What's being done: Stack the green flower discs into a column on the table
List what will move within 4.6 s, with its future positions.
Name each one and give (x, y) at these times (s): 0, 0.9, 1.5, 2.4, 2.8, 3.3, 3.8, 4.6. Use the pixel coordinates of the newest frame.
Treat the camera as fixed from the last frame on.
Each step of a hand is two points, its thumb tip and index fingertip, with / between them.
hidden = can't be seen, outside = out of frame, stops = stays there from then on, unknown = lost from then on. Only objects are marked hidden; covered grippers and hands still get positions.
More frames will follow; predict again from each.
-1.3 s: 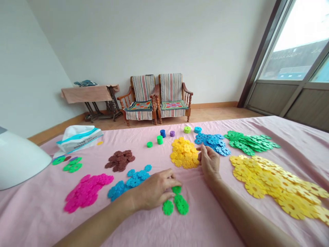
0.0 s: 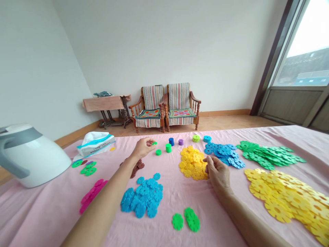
green flower disc: (155, 143) (159, 151) (159, 151) (161, 150) hidden hidden hidden hidden
green flower disc: (177, 222) (177, 222) (177, 222) (177, 208) (157, 148) (158, 150) stops
left hand: (156, 147)/(157, 144) (159, 153)/(160, 151) (173, 170)/(175, 171) (172, 212)/(179, 207) (157, 150)/(159, 148) (159, 152)/(160, 151) (171, 164)/(172, 162) (196, 232)/(203, 224)

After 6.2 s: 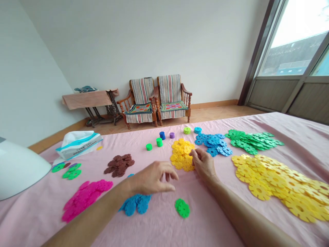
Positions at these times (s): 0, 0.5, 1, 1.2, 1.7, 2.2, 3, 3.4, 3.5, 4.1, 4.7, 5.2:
green flower disc: (180, 206) (183, 207) (149, 143) (148, 145) (149, 145) (149, 145) (149, 145) (149, 145) (149, 145) hidden hidden hidden
green flower disc: (184, 211) (184, 211) (184, 211) (184, 211) (184, 211) (181, 209) (172, 217) (170, 218) (169, 217) (147, 143) stops
left hand: (174, 189)/(178, 180) (182, 216)/(189, 207) (149, 145)/(148, 143) (149, 146)/(148, 145) (170, 183)/(172, 175) (185, 221)/(189, 213) (170, 229)/(177, 213) (168, 227)/(174, 221) (165, 223)/(172, 213) (147, 147)/(146, 143) (148, 149)/(151, 143) (148, 150)/(156, 146)

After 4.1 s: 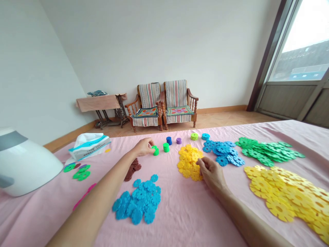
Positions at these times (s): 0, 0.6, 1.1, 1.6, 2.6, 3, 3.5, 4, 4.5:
left hand: (154, 151)/(154, 147) (155, 153)/(158, 147) (156, 155)/(164, 151) (155, 155)/(162, 152) (156, 155)/(161, 150) (155, 154)/(159, 152) (156, 155)/(159, 148) (164, 156)/(168, 151) (161, 173)/(166, 171)

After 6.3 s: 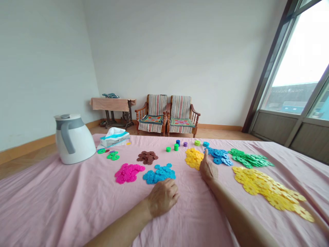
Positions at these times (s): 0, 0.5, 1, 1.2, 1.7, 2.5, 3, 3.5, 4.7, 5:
left hand: (177, 194)/(174, 198) (175, 194)/(173, 197) (174, 192)/(169, 199) (175, 191)/(168, 200) (162, 163)/(161, 171) (176, 187)/(174, 173) (173, 182)/(168, 167) (176, 170)/(175, 160) (178, 171)/(181, 166) (177, 169)/(181, 166)
right hand: (204, 162)/(206, 150) (197, 163)/(196, 162) (197, 161)/(197, 162) (197, 162)/(196, 162) (196, 163)/(194, 162) (195, 165)/(192, 164) (195, 164)/(192, 163) (194, 164)/(189, 164) stops

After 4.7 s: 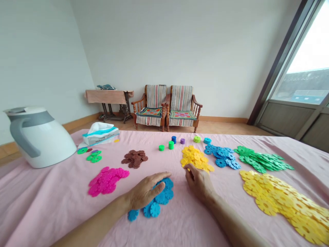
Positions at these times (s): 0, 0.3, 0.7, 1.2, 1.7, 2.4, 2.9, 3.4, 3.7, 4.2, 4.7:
left hand: (166, 185)/(173, 175) (164, 181)/(172, 175) (163, 178)/(170, 171) (166, 182)/(174, 176) (153, 168)/(155, 174) (152, 170)/(152, 173) (163, 150)/(165, 144) (164, 150)/(167, 147) stops
right hand: (188, 171)/(184, 171) (188, 171)/(184, 170) (188, 172)/(183, 170) (184, 175)/(179, 174) (181, 179)/(177, 179) (167, 178)/(164, 176) (170, 168)/(168, 174) stops

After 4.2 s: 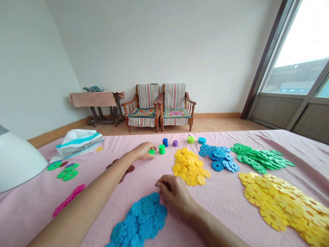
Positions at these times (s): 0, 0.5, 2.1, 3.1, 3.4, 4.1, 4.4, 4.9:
pile of light blue flower discs: (140, 221) (140, 221) (140, 221) (140, 221) (140, 221) (144, 227) (164, 230) outside
left hand: (153, 156)/(157, 152) (153, 156)/(157, 154) (151, 156)/(158, 155) (138, 216)/(144, 213) (125, 175)/(127, 165) (142, 239)/(139, 199) outside/(161, 205) (146, 184)/(149, 170)
right hand: (159, 184)/(158, 191) (159, 184)/(157, 191) (159, 183)/(157, 191) (155, 194)/(155, 203) (156, 191)/(157, 200) (146, 209)/(138, 196) (160, 186)/(159, 194) (173, 173)/(168, 183)

